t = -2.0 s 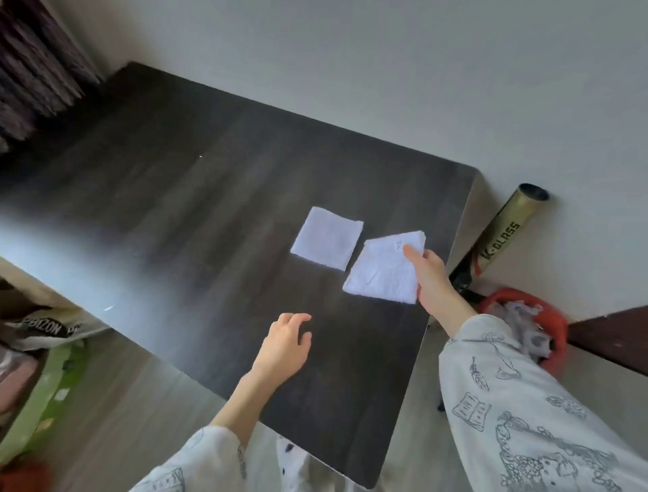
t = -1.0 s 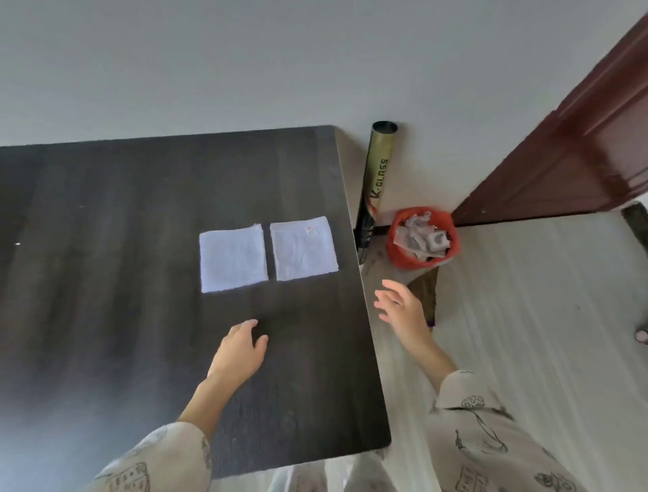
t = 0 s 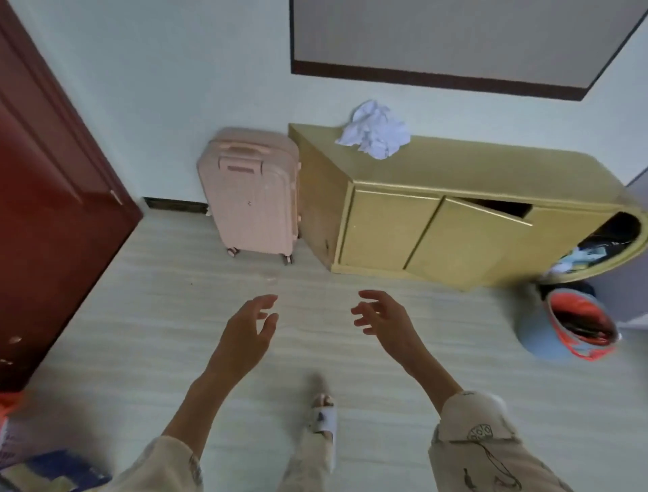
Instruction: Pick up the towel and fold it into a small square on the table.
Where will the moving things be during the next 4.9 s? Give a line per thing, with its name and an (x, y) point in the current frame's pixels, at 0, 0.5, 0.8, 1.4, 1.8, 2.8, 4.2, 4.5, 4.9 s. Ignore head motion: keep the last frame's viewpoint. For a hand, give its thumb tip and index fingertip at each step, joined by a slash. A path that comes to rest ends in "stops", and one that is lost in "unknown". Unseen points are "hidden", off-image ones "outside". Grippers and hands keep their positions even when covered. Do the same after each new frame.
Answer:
white square towel: hidden hidden hidden (392, 99) (394, 113) (504, 65) (577, 82) (533, 139) (523, 154)
left hand: (273, 314)/(275, 296) (399, 166)/(398, 161) (418, 147)/(416, 146) (394, 113)/(402, 110) (382, 116)/(387, 113) (493, 57)/(486, 64) (534, 81)/(534, 83) (494, 143)/(495, 146) (494, 149)/(492, 150)
right hand: (362, 304)/(357, 295) (464, 162)/(458, 160) (469, 132)/(464, 131) (433, 115)/(430, 114) (425, 113)/(422, 113) (530, 47)/(525, 50) (613, 95)/(607, 96) (558, 166)/(552, 168) (552, 173)/(551, 174)

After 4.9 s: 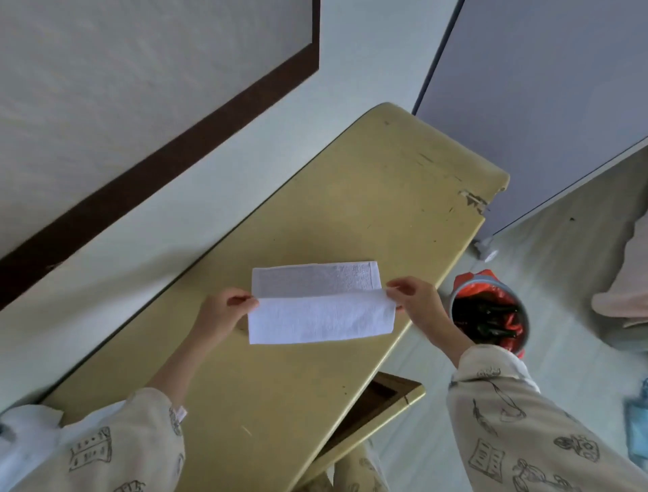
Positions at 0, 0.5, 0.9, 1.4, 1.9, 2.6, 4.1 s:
white square towel: (320, 304) (315, 290) (315, 287) (315, 288) (313, 285) (313, 288) (350, 273)
left hand: (255, 303)/(254, 300) (255, 267)/(255, 266) (255, 261)/(254, 266) (256, 264)/(253, 269) (257, 273)/(250, 262) (256, 295)/(240, 289) (355, 286)/(362, 278)
right hand: (389, 291)/(387, 285) (372, 260)/(370, 260) (373, 256)/(371, 258) (374, 256)/(372, 258) (361, 263)/(365, 249) (339, 293)/(340, 268) (374, 278)/(372, 287)

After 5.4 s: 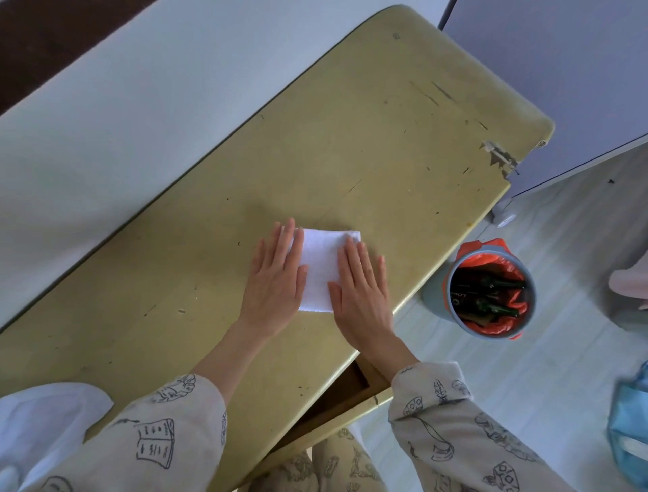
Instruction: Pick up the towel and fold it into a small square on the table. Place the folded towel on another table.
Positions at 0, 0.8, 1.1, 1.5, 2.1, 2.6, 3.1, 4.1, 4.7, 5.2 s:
white square towel: (319, 269) (326, 271) (326, 270) (328, 270) (336, 270) (323, 268) (337, 283) (423, 462) hidden hidden
left hand: (300, 262)/(295, 233) (301, 266)/(293, 234) (301, 264)/(293, 233) (310, 264)/(306, 234) (320, 269)/(323, 241) (303, 264)/(301, 235) (318, 292)/(308, 262) (346, 413)/(362, 381) outside unknown
right hand: (336, 281)/(346, 250) (359, 254)/(358, 255) (354, 251)/(355, 255) (363, 250)/(362, 253) (366, 256)/(368, 247) (341, 268)/(353, 237) (355, 282)/(371, 251) (437, 458)/(445, 476) unknown

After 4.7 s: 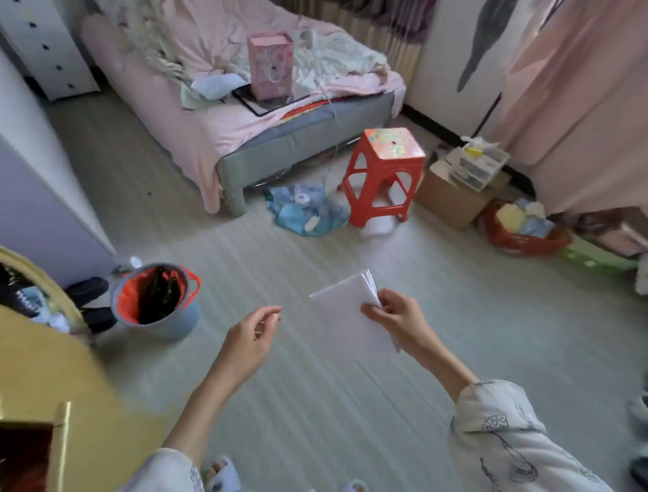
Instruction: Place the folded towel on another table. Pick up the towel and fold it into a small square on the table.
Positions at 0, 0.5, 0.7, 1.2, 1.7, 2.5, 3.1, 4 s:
white square towel: (349, 317) outside outside outside outside outside outside hidden
left hand: (275, 318)/(286, 313) (600, 299)/(624, 300) outside outside outside outside outside outside
right hand: (360, 309)/(366, 313) outside outside outside outside outside outside outside

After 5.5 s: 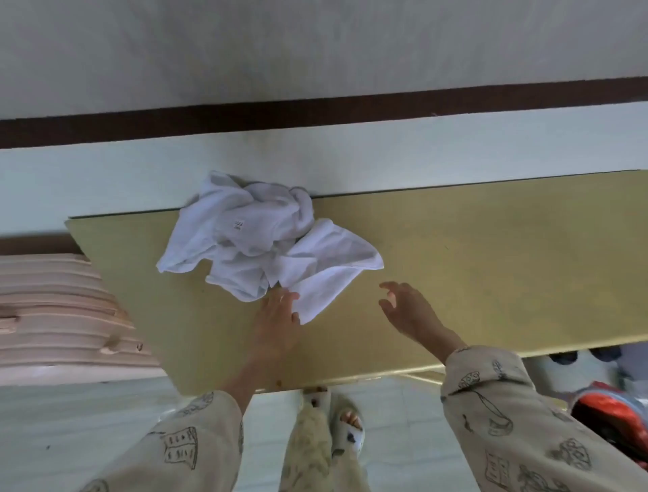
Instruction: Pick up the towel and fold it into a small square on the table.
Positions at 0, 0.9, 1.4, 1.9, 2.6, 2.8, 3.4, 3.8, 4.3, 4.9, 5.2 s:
white square towel: (326, 264) (423, 205) (531, 143) (493, 278) (484, 268) (481, 267) (476, 267) (483, 263) (470, 270) (475, 268) (483, 262)
left hand: (293, 311)/(295, 291) (392, 172)/(384, 175) (474, 126)/(470, 125) (460, 323)/(457, 323) (423, 250)/(424, 246) (417, 250)/(418, 247) (415, 243)/(412, 246) (428, 246)/(414, 233) (436, 270)/(414, 253) (431, 268)/(416, 272) (451, 252)/(434, 246)
right hand: (383, 298)/(381, 282) (499, 185)/(489, 186) (620, 106)/(600, 108) (555, 293)/(541, 294) (527, 239)/(537, 249) (523, 234)/(525, 240) (518, 230)/(517, 242) (521, 234)/(521, 225) (501, 264)/(498, 242) (487, 278)/(479, 258) (495, 265)/(485, 256)

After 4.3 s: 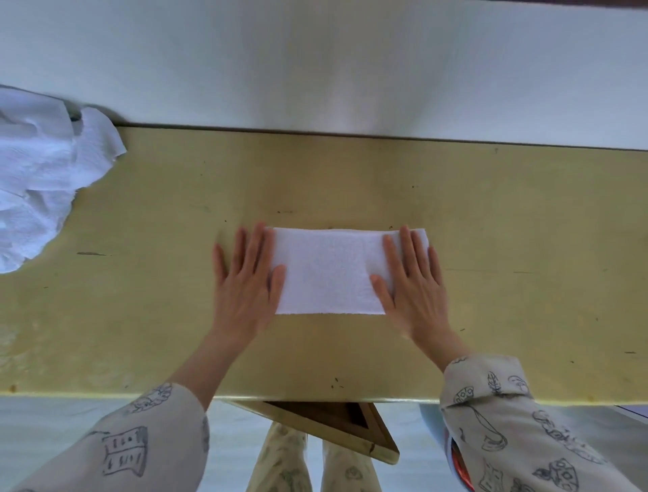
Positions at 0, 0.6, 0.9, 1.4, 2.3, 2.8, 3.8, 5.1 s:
white square towel: (332, 272) (337, 271) (339, 268) (383, 260) (385, 272) (388, 272) (380, 268) (424, 375)
left hand: (279, 267)/(264, 234) (270, 263)/(255, 262) (278, 252)/(270, 235) (409, 265)/(407, 244) (360, 283)/(352, 245) (375, 285)/(351, 244) (372, 274)/(354, 236) (383, 396)/(397, 360)
right hand: (376, 271)/(392, 236) (344, 290)/(352, 255) (353, 276)/(360, 254) (434, 273)/(419, 273) (430, 268)/(425, 263) (418, 262)/(419, 267) (396, 267)/(405, 235) (445, 369)/(449, 380)

